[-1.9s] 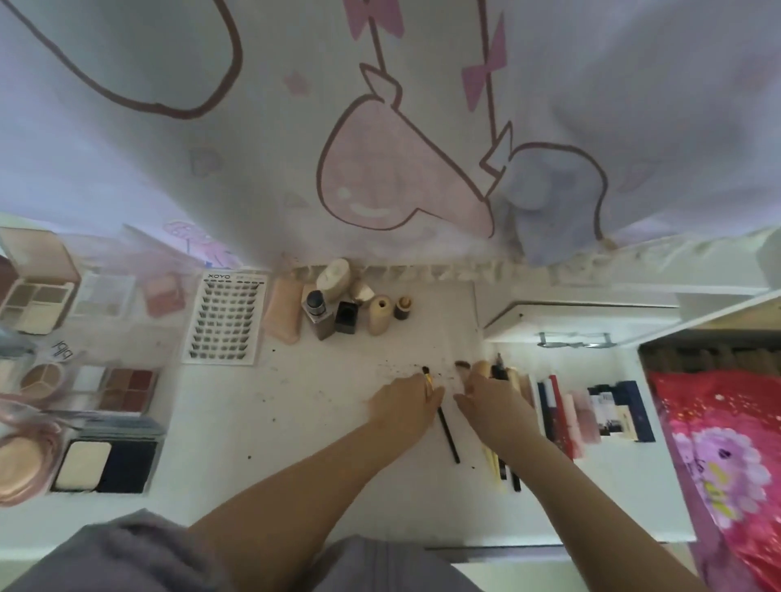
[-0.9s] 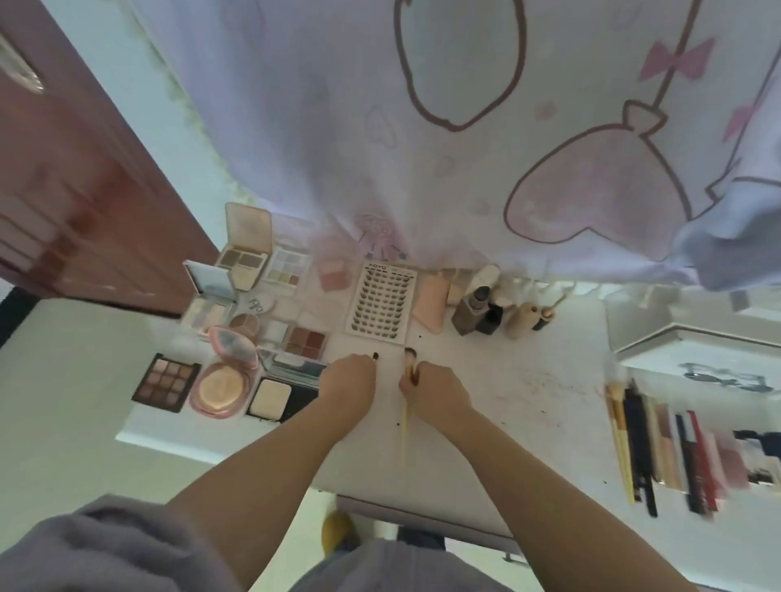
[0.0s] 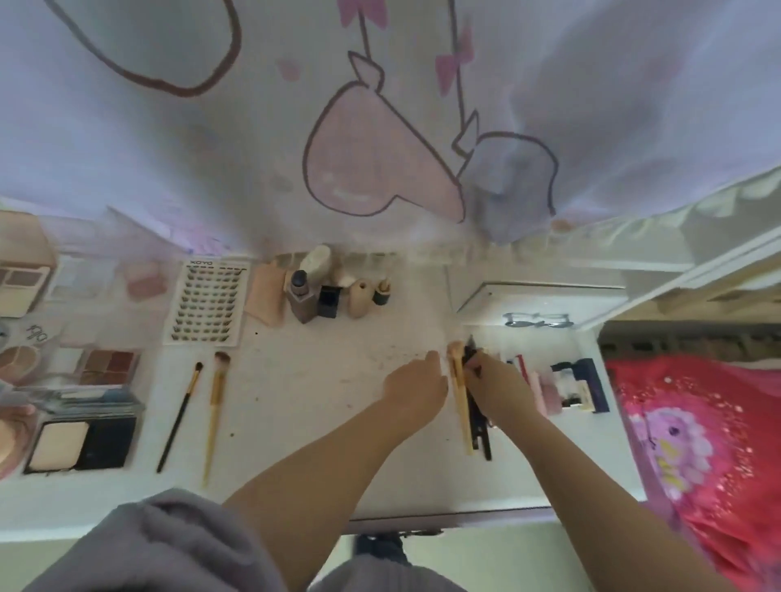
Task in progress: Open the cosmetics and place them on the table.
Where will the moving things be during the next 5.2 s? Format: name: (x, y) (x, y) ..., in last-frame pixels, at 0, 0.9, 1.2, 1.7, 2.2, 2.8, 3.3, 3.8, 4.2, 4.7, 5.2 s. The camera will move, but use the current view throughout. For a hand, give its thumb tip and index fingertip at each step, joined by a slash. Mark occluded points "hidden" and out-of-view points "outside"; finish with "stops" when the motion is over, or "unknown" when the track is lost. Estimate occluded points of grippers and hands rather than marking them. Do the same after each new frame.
thin yellow makeup brush: (459, 403) (305, 391) (243, 377) (218, 407) stops
large yellow brush with tan bristles: (464, 399) (365, 397) (265, 403) (231, 407) stops
slim black eyeliner pen: (471, 409) (471, 409) (471, 409) (471, 409) (477, 402) (438, 375) (355, 405) (276, 401) (258, 410) (259, 414) (293, 400)
short black eyeliner cap: hidden hidden hidden hidden hidden hidden hidden (368, 369) (297, 378) (295, 395) (295, 395)
left hand: (440, 367)/(433, 362) (294, 391)/(292, 401) (233, 379)/(223, 346) (286, 377)/(272, 378) (466, 382)/(450, 376) (419, 373)/(413, 373) (355, 385)/(353, 384) (288, 394)/(293, 408) (276, 360)/(263, 362) (278, 351)/(264, 360) (472, 372)/(461, 366)
right hand: (471, 363)/(468, 369) (354, 376)/(371, 390) (265, 374)/(282, 389) (311, 359)/(328, 375) (476, 361)/(474, 369) (427, 364)/(438, 395) (354, 378)/(363, 406) (375, 372)/(373, 388) (298, 374)/(311, 380) (324, 365)/(341, 379) (480, 345)/(477, 358)

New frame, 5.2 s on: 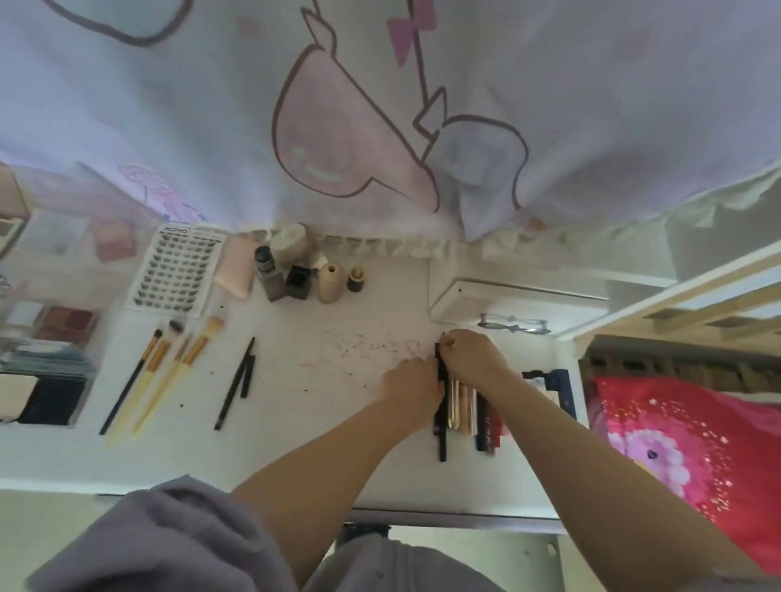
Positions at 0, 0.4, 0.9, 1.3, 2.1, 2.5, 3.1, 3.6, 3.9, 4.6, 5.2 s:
slim black brow pen: (438, 385) (428, 360) (355, 366) (291, 385) (265, 398) (277, 391) (260, 402) stops
black brow pen cap: hidden hidden hidden (333, 384) (296, 363) (289, 370) (277, 379) stops
long black eyebrow pencil: (443, 403) (443, 403) (443, 403) (443, 403) (443, 403) (443, 403) (433, 401) (361, 365) (315, 371) (285, 367) (299, 393)
small clear pencil cap: hidden hidden hidden hidden hidden hidden hidden hidden hidden (370, 362) (316, 363)
left hand: (436, 371)/(427, 364) (425, 362)/(412, 361) (356, 369)/(357, 375) (300, 381)/(293, 387) (275, 348)/(263, 360) (300, 327)/(291, 337) (437, 369)/(423, 363) (352, 365)/(347, 364) (309, 371)/(304, 368) (280, 366)/(279, 375) (302, 358)/(286, 365)
right hand: (449, 345)/(444, 358) (433, 341)/(441, 360) (355, 363)/(359, 387) (307, 373)/(312, 399) (292, 363)/(304, 365) (346, 330)/(358, 349) (438, 334)/(446, 345) (382, 348)/(391, 349) (344, 375)/(350, 382) (373, 362)/(374, 365) (322, 353)/(336, 354)

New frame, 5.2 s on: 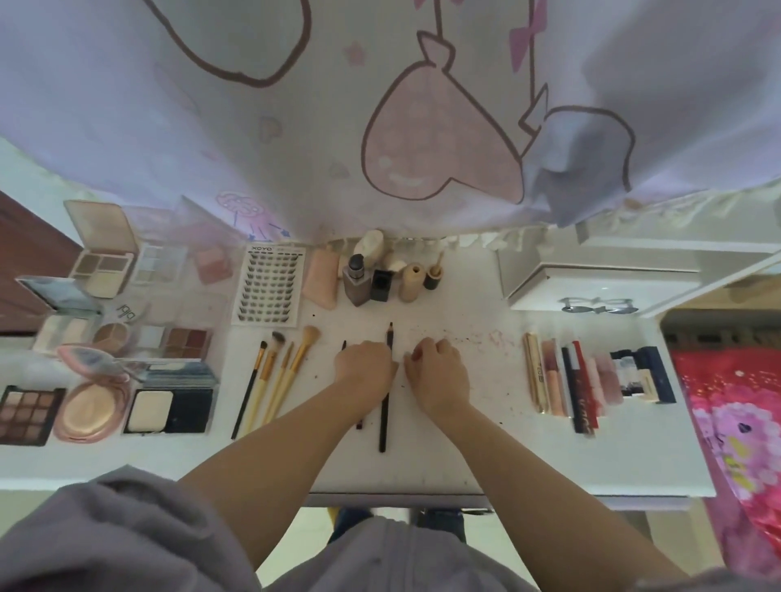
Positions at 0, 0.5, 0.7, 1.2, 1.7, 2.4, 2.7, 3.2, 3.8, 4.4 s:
gold mascara tube: (536, 372) (536, 372) (549, 374) (518, 357) (492, 367) (521, 363) (526, 355) (510, 336) (495, 330) (492, 346)
left hand: (391, 356)/(375, 365) (502, 350)/(486, 348) (528, 366)/(512, 363) (498, 356)/(482, 354) (483, 347)/(464, 349) (510, 342)/(489, 335) (517, 337)/(496, 332) (508, 327)/(487, 322) (498, 322)/(484, 317) (499, 340)/(485, 347)
right hand: (410, 350)/(420, 350) (531, 331)/(536, 333) (524, 331)/(536, 341) (515, 327)/(520, 350) (496, 327)/(496, 344) (531, 321)/(530, 341) (536, 323)/(532, 341) (522, 310)/(521, 325) (521, 314)/(514, 323) (530, 327)/(521, 327)

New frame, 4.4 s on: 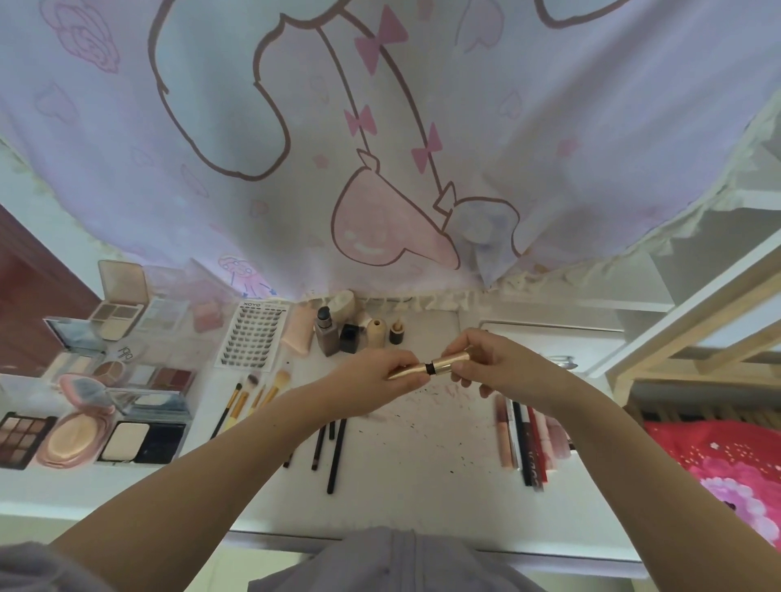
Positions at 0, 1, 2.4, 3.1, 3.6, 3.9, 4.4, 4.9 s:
gold mascara tube: (409, 371) (393, 410) (356, 421) stops
gold-handled mascara wand: (453, 359) (433, 407) (374, 426) stops
peach lip gloss tube: (505, 442) (505, 442) (480, 409) (407, 372) (408, 368) (415, 366) (418, 368) (418, 374)
left hand: (428, 374)/(420, 383) (399, 390)/(380, 399) (478, 409)/(467, 401) (413, 368)/(407, 380) (415, 365)/(405, 379) (423, 364)/(411, 376) (424, 367)/(411, 378) (423, 373)/(410, 384)
right hand: (451, 362)/(444, 363) (431, 415)/(435, 425) (474, 382)/(485, 412) (426, 350)/(431, 379) (435, 345)/(432, 371) (439, 346)/(441, 376) (449, 349)/(445, 372) (447, 357)/(441, 376)

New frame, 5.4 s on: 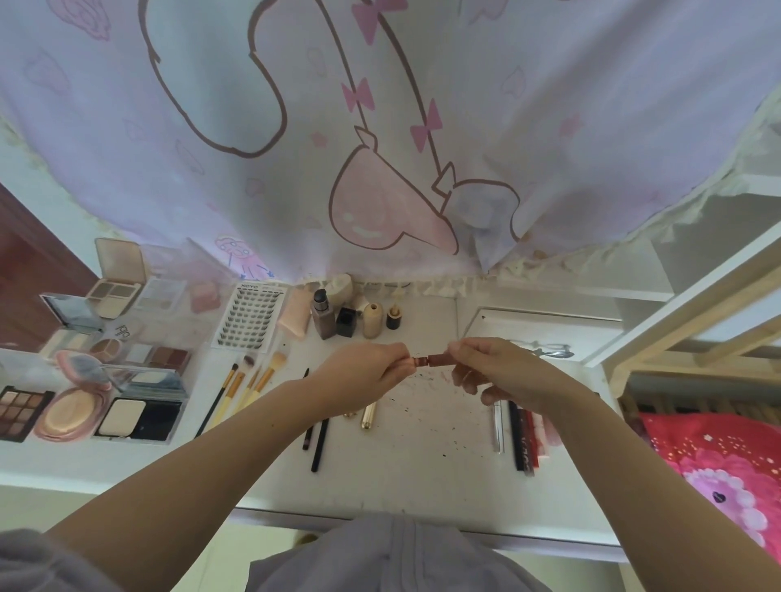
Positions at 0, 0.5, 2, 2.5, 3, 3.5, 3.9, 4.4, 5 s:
peach lip gloss tube: (412, 363) (382, 377) (386, 408) stops
brown-handled lip gloss applicator: (441, 360) (458, 384) (399, 407) stops
silver mascara tube: (498, 426) (498, 426) (490, 416) (449, 374) (414, 361) (423, 365) (428, 368) (433, 375) (428, 384)
silver-handled mascara wand: hidden hidden hidden hidden hidden hidden hidden (476, 388) (493, 389)
left hand: (414, 361)/(401, 370) (390, 370)/(388, 374) (492, 412)/(471, 390) (447, 375)/(430, 380) (421, 355)/(408, 360) (429, 357)/(415, 364) (432, 360)/(416, 367) (436, 368)/(420, 378) (419, 379)/(421, 383)
right hand: (445, 348)/(437, 364) (476, 392)/(464, 388) (477, 379)/(490, 388) (461, 352)/(472, 387) (445, 350)/(443, 367) (459, 354)/(458, 367) (467, 346)/(460, 376) (469, 353)/(458, 379) (500, 387)/(496, 392)

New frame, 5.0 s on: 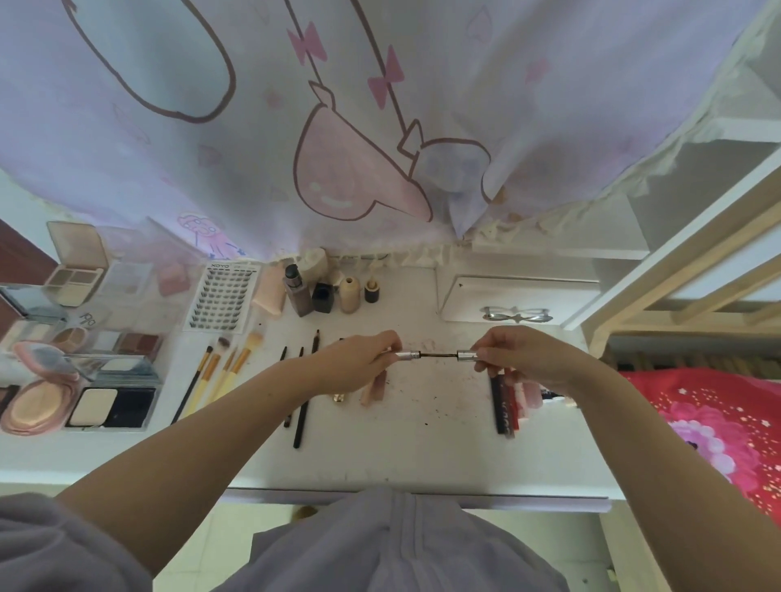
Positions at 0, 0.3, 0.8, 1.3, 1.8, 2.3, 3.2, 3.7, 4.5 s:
silver mascara tube: (402, 355) (386, 345) (393, 355) (396, 358) stops
silver-handled mascara wand: (459, 355) (473, 351) (403, 347) (417, 350) (430, 352) stops
thick black eyeliner pen: (498, 404) (498, 404) (498, 404) (498, 404) (486, 388) (457, 363) (436, 370) (400, 382) (414, 384)
thick black pen cap: hidden hidden hidden hidden hidden hidden (475, 376) (420, 383) (420, 385)
left hand: (397, 351)/(399, 355) (387, 345)/(384, 346) (397, 358)/(380, 356) (430, 354)/(417, 346) (487, 369)/(472, 363) (458, 365)/(454, 375) (442, 351)/(437, 368) (409, 355)/(389, 366) (494, 374)/(480, 380)
right hand: (477, 354)/(473, 359) (489, 372)/(479, 370) (405, 376)/(416, 390) (475, 354)/(481, 365) (490, 348)/(493, 355) (452, 355)/(458, 381) (469, 363)/(471, 377) (418, 367)/(428, 380) (497, 346)/(505, 358)

